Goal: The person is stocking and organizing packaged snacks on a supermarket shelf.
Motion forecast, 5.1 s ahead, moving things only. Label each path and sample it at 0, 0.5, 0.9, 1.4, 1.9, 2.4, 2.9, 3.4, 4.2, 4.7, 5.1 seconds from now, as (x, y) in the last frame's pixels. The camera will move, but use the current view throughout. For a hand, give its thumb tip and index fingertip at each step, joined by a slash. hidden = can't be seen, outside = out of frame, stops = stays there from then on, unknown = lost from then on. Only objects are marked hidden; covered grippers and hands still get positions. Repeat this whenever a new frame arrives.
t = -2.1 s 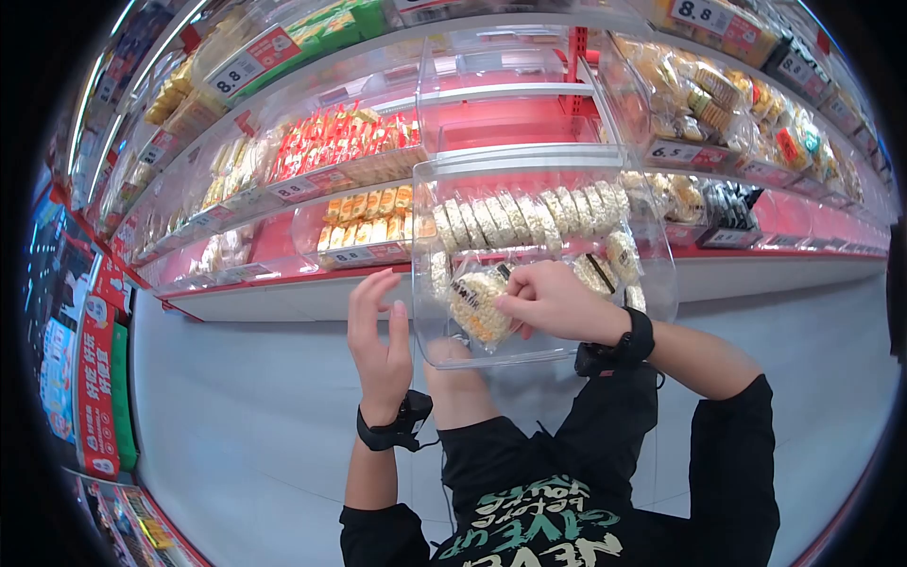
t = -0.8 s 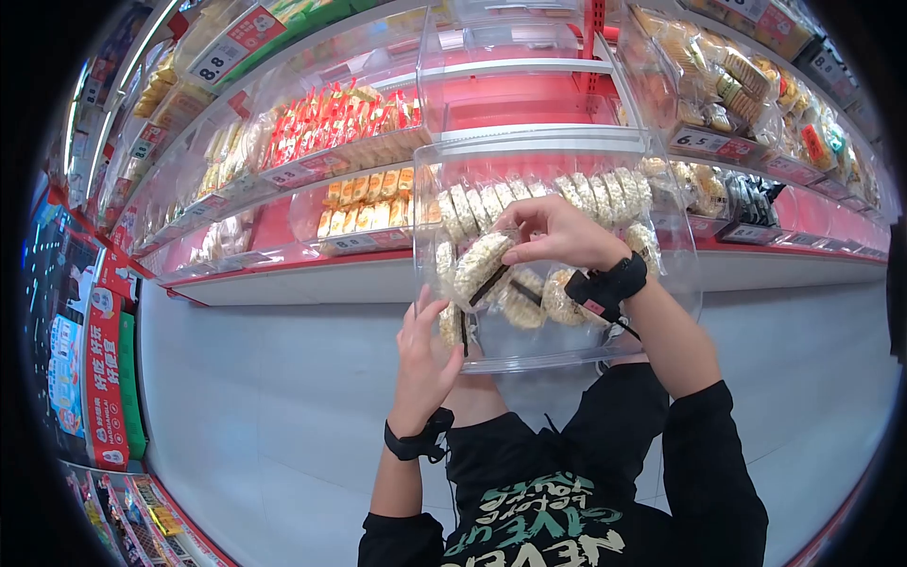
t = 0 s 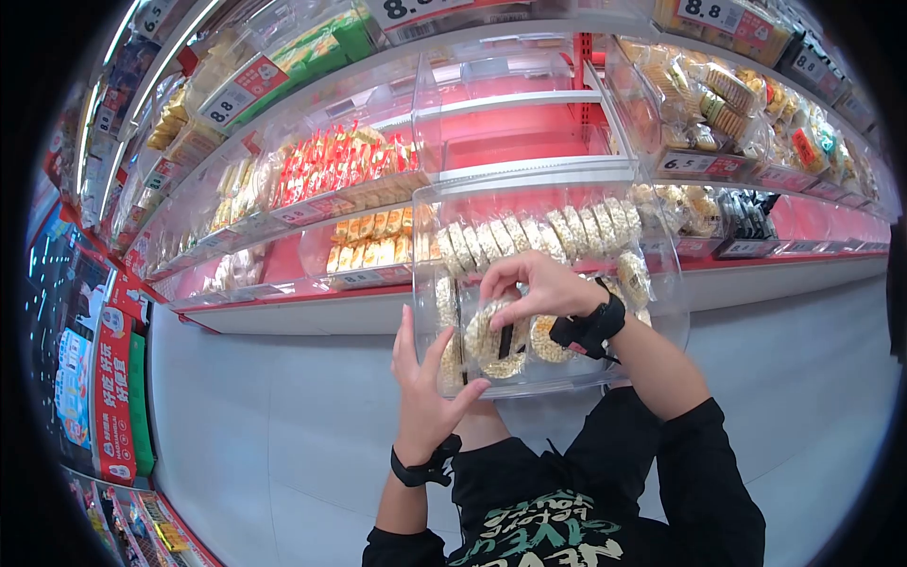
wrapped round rice cake: (496, 339) (476, 347) (487, 327) (470, 320) (457, 291) (440, 319) (454, 339) (462, 341) (468, 350) stops
wrapped round rice cake: (500, 354) (500, 354) (500, 354) (500, 354) (500, 354) (500, 354) (505, 320) (513, 253) (517, 251) (484, 286) (511, 316)
left hand: (475, 374)/(453, 335) (445, 373)/(462, 357) (455, 362)/(466, 336) (452, 358)/(430, 318) (432, 348)/(401, 310) (438, 353)/(412, 311) (455, 375)/(428, 334) (463, 381)/(438, 342) (484, 379)/(476, 348) (495, 367)/(473, 334) (526, 375)/(521, 333)
right hand: (493, 331)/(486, 307) (488, 329)/(453, 301) (490, 314)/(473, 291) (487, 303)/(476, 279) (487, 294)/(482, 277) (498, 312)/(495, 297) (496, 312)/(502, 299) (522, 239)/(521, 233) (530, 235)/(527, 232) (507, 270)/(495, 259) (503, 335)/(477, 306)

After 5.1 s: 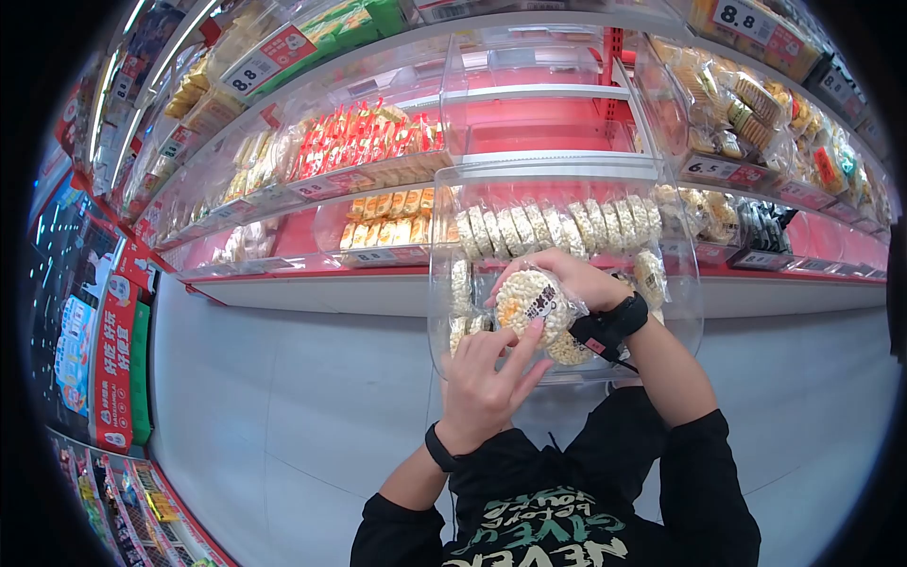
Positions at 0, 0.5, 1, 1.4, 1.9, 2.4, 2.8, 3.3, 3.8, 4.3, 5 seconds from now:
wrapped round rice cake: (530, 303) (533, 317) (533, 321) (523, 314) (506, 321) (498, 328) (490, 327) stops
wrapped round rice cake: (568, 346) (568, 346) (568, 346) (568, 346) (568, 346) (568, 346) (572, 346) (530, 318) (530, 322) (539, 292) (504, 333)
left hand: (539, 365)/(540, 321) (538, 370)/(556, 343) (534, 375)/(557, 351) (532, 361)/(538, 331) (503, 346)/(508, 312) (505, 354)/(512, 336) (505, 355)/(505, 338) (520, 360)/(503, 339) (518, 352)/(499, 341) (500, 353)/(498, 335) (514, 371)/(514, 360)
right hand: (520, 322)/(495, 291) (520, 320)/(499, 304) (522, 323)/(498, 305) (520, 313)/(490, 289) (527, 325)/(511, 296) (536, 325)/(532, 304) (562, 339)/(547, 319) (526, 303)/(511, 281) (548, 317)/(539, 296) (565, 314)/(561, 297) (491, 285)/(454, 274)

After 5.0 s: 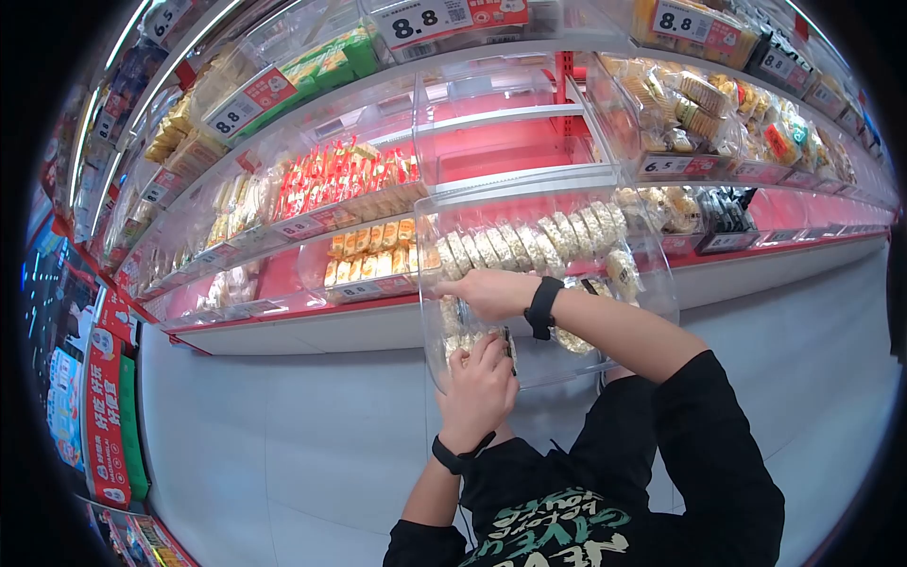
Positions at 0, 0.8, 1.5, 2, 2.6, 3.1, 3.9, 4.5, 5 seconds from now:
wrapped round rice cake: (449, 312) (452, 303) (536, 319) (518, 345) (510, 336) stops
wrapped round rice cake: (596, 295) (596, 295) (596, 295) (596, 295) (588, 291) (602, 278) (562, 344) (525, 331) (524, 331)
wrapped round rice cake: (574, 337) (574, 337) (574, 337) (574, 337) (574, 337) (574, 337) (574, 337) (574, 337) (593, 337)
left hand: (509, 376)/(508, 366) (511, 379)/(507, 370) (507, 378)/(507, 363) (516, 373)/(520, 337) (520, 376)/(524, 357) (519, 377)/(523, 358) (516, 375)/(518, 351) (543, 372)/(542, 357) (543, 372)/(541, 363)
right hand: (476, 300)/(441, 295) (472, 293)/(444, 290) (555, 317)/(528, 318) (554, 347)/(520, 335) (578, 335)/(570, 332) (618, 328)/(610, 333) (576, 325)/(554, 333) (554, 307)/(532, 295) (590, 326)/(573, 326)

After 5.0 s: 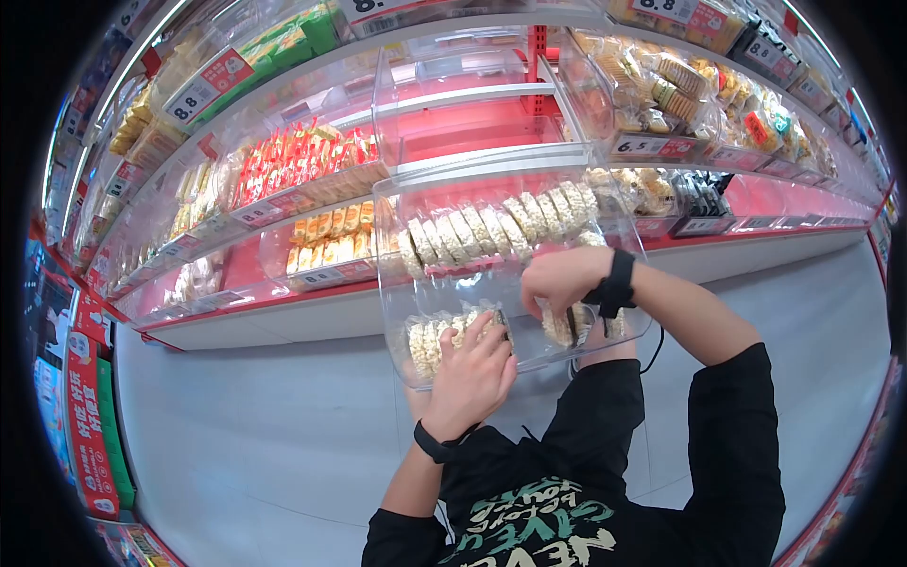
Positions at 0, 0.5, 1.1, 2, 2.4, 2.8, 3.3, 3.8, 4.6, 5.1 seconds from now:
wrapped round rice cake: (563, 323) (541, 319) (505, 308) (503, 307) (503, 307) (503, 307) (503, 307) (503, 307) hidden hidden
wrapped round rice cake: hidden hidden hidden (600, 245) (559, 275) (539, 329) (524, 311) (526, 315) hidden hidden
wrapped round rice cake: (614, 325) (614, 325) (614, 325) (614, 325) (614, 325) (614, 325) (614, 325) (577, 327) (547, 320) (536, 310)
left hand: (510, 360)/(508, 351) (508, 363)/(503, 354) (532, 359)/(522, 338) (531, 357)/(516, 344) (530, 358)/(516, 344) (522, 353)/(520, 331) (527, 369)/(540, 342) (528, 368)/(538, 337) (525, 333)/(521, 294) (546, 339)/(548, 322)
right hand: (559, 311)/(542, 311) (567, 294)/(546, 298) (547, 281)/(525, 275) (592, 236)/(597, 227) (563, 256)/(555, 251) (522, 317)/(522, 301) (518, 275)/(527, 281) (565, 319)/(558, 303) (552, 325)/(546, 297) (593, 269)/(594, 261)

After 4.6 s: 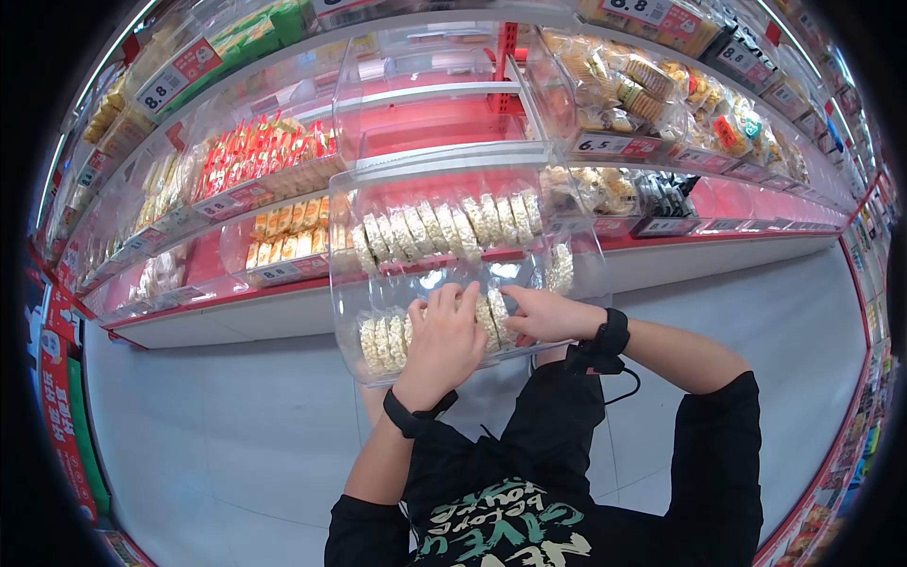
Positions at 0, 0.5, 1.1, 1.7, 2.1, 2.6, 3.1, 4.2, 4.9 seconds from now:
wrapped round rice cake: (560, 268) (550, 270) (524, 285) (506, 309) stops
wrapped round rice cake: (533, 213) (533, 213) (533, 213) (533, 213) (533, 213) (536, 219) (538, 221) (559, 237) (527, 304)
left hand: (477, 329)/(474, 290) (500, 335)/(501, 319) (494, 335)/(498, 323) (498, 334)/(517, 306) (496, 339)/(517, 312) stops
right hand: (506, 322)/(501, 294) (547, 266)/(549, 257) (547, 315)/(537, 302) (507, 363)/(511, 348) (536, 211)/(530, 210) (540, 231)/(523, 195) (533, 214)/(525, 186) (591, 231)/(572, 199) (548, 329)/(542, 318)

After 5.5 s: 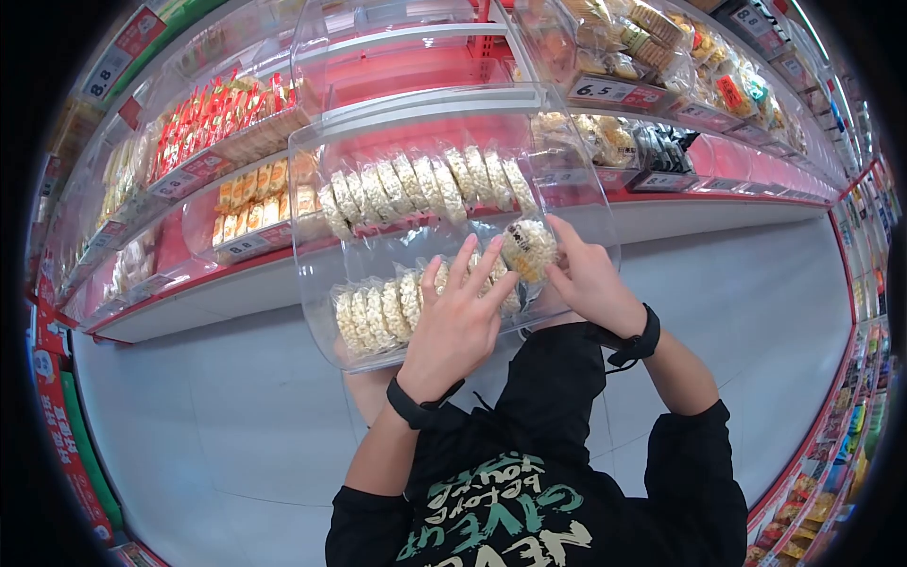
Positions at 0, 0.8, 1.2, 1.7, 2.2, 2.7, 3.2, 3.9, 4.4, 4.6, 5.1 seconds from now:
wrapped round rice cake: (529, 249) (518, 271) hidden hidden hidden hidden hidden hidden hidden hidden hidden
wrapped round rice cake: (519, 186) (519, 186) (519, 186) (540, 192) (543, 244) (532, 276) hidden hidden hidden hidden hidden
wrapped round rice cake: (499, 179) (499, 179) (499, 179) (499, 179) (499, 179) (499, 179) (481, 171) (549, 243) (544, 261) hidden hidden
left hand: (487, 309)/(511, 277) (494, 304)/(514, 256) (515, 310)/(528, 265) (514, 312)/(526, 273) (512, 312)/(525, 270) (522, 313)/(541, 267) (520, 315)/(542, 268) (523, 313)/(540, 267) (526, 311)/(541, 269) (540, 310)/(554, 270) (547, 311)/(556, 275)
right hand: (546, 268)/(549, 217) (523, 308)/(526, 263) (544, 201)/(550, 192) (540, 169)/(534, 162) (574, 241)/(571, 214) (541, 282)/(542, 264) (496, 170)/(491, 162) (557, 248)/(546, 221) (544, 275)/(539, 208) (543, 283)/(541, 204) (551, 244)/(534, 210)

